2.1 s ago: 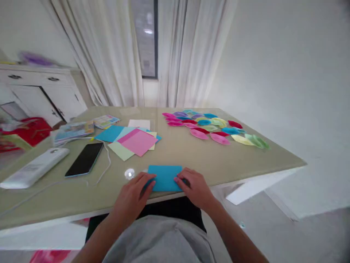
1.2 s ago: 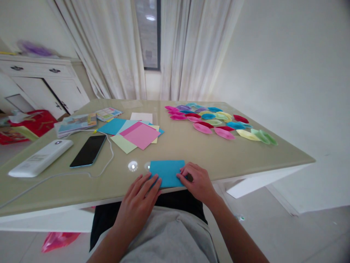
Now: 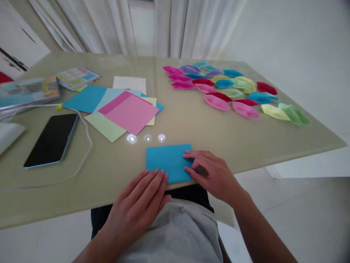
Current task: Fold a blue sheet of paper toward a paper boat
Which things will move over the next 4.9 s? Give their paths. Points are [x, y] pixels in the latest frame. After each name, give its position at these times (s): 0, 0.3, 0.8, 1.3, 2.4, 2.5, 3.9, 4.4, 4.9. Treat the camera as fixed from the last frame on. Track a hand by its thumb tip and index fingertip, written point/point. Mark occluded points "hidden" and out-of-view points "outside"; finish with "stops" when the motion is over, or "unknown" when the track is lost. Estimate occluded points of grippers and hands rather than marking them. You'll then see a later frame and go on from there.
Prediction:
blue origami paper: [170, 164] [170, 166] [169, 173] [168, 169] stops
left hand: [167, 194]/[169, 179] [161, 198]/[170, 186] [157, 203]/[163, 198] unknown
right hand: [187, 169]/[193, 174] [189, 170]/[196, 177] [193, 182]/[193, 176] [193, 175]/[197, 180] [187, 172]/[196, 174] [187, 171]/[196, 173] stops

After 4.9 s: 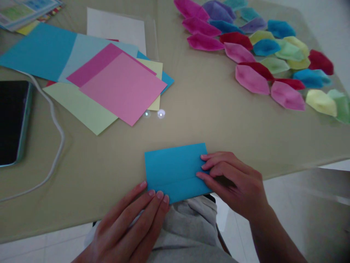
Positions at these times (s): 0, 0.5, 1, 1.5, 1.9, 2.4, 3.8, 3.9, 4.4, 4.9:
blue origami paper: [177, 173] [177, 173] [177, 173] [177, 173] [180, 170] [181, 174] [177, 231] [181, 238] [189, 246] outside
left hand: [153, 229]/[168, 208] [155, 226]/[168, 207] [155, 229]/[168, 208] [159, 217]/[177, 199] [158, 207]/[173, 193] [153, 200]/[172, 189] outside/[169, 247] outside/[156, 256] outside/[154, 203] outside/[179, 225]
right hand: [200, 174]/[211, 184] [200, 174]/[211, 183] [200, 175]/[211, 183] [202, 177]/[206, 176] [181, 206]/[177, 195] [178, 218]/[182, 196] [195, 247]/[180, 234] [208, 249]/[193, 243] [223, 260]/[205, 232] outside/[191, 237]

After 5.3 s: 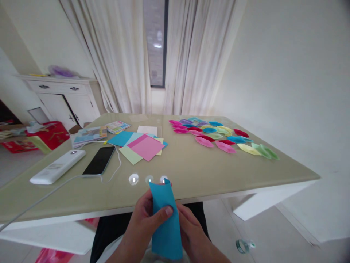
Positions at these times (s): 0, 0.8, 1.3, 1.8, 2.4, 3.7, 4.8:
blue origami paper: [166, 221] [165, 212] [173, 198] [167, 185] [167, 192] [171, 202] [168, 220]
left hand: [171, 204]/[167, 193] [165, 200]/[155, 182] [154, 195]/[150, 177] [149, 187]/[158, 185] [149, 203]/[158, 197] [157, 205]/[162, 203] [178, 225]/[178, 214]
right hand: [177, 209]/[163, 205] [177, 213]/[168, 208] [176, 208]/[176, 197] [183, 187]/[176, 179] [183, 201]/[174, 194] [178, 199]/[178, 200] [170, 203]/[169, 208]

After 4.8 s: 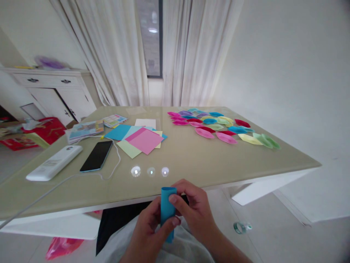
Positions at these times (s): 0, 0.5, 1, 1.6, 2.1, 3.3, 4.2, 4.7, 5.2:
blue origami paper: [168, 212] [160, 209] [163, 202] [164, 187] [170, 187] [170, 178] [170, 180] stops
left hand: [178, 216]/[179, 205] [149, 209]/[163, 199] [156, 221]/[156, 199] [156, 201]/[153, 186] [149, 188]/[164, 173] [160, 181]/[166, 175] [163, 193]/[163, 183] [157, 194]/[163, 189] [155, 182]/[160, 181]
right hand: [169, 195]/[169, 200] [170, 193]/[172, 178] [176, 186]/[181, 168] [168, 187]/[172, 176] [174, 179]/[167, 171] [179, 175]/[181, 182] [181, 177]/[182, 179] [180, 188]/[175, 183] [179, 177]/[176, 177]

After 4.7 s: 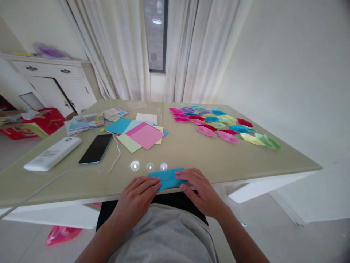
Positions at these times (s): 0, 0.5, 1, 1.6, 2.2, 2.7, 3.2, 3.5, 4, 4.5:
blue origami paper: [168, 179] [168, 177] [166, 180] [172, 196] [172, 197] [170, 196] [165, 207] [168, 203] [170, 224] [190, 191]
left hand: [156, 189]/[163, 185] [155, 178]/[160, 177] [157, 181]/[157, 180] [166, 199]/[167, 200] [165, 201]/[164, 198] [160, 199]/[162, 202] [164, 203]/[163, 203] [164, 202]/[162, 199] [169, 204]/[169, 210] [174, 213]/[174, 219]
right hand: [180, 185]/[175, 180] [179, 173]/[175, 174] [177, 172]/[177, 170] [178, 186]/[175, 184] [167, 200]/[165, 199] [168, 200]/[165, 197] [173, 200]/[166, 198] [171, 202]/[166, 203] [168, 200]/[166, 200] [195, 168]/[192, 173]

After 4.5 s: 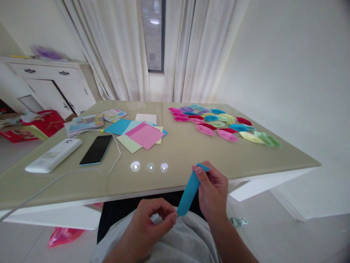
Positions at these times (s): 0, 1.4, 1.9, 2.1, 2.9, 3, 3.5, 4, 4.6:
blue origami paper: [190, 189] [191, 183] [160, 213] [158, 213] [152, 218] [152, 217] [159, 215] [159, 218] [161, 220]
left hand: [175, 212]/[175, 218] [173, 216]/[173, 197] [164, 198]/[176, 189] [166, 200]/[175, 192] [157, 206]/[163, 217] [162, 211]/[167, 215] [147, 229]/[158, 193] [149, 231]/[158, 199] [148, 238]/[161, 197]
right hand: [194, 166]/[192, 172] [201, 166]/[199, 166] [168, 212]/[169, 216] [168, 212]/[168, 216] [167, 217]/[162, 220] [167, 218]/[162, 216] [172, 216]/[169, 222] [173, 217]/[168, 221] [173, 218]/[169, 216]

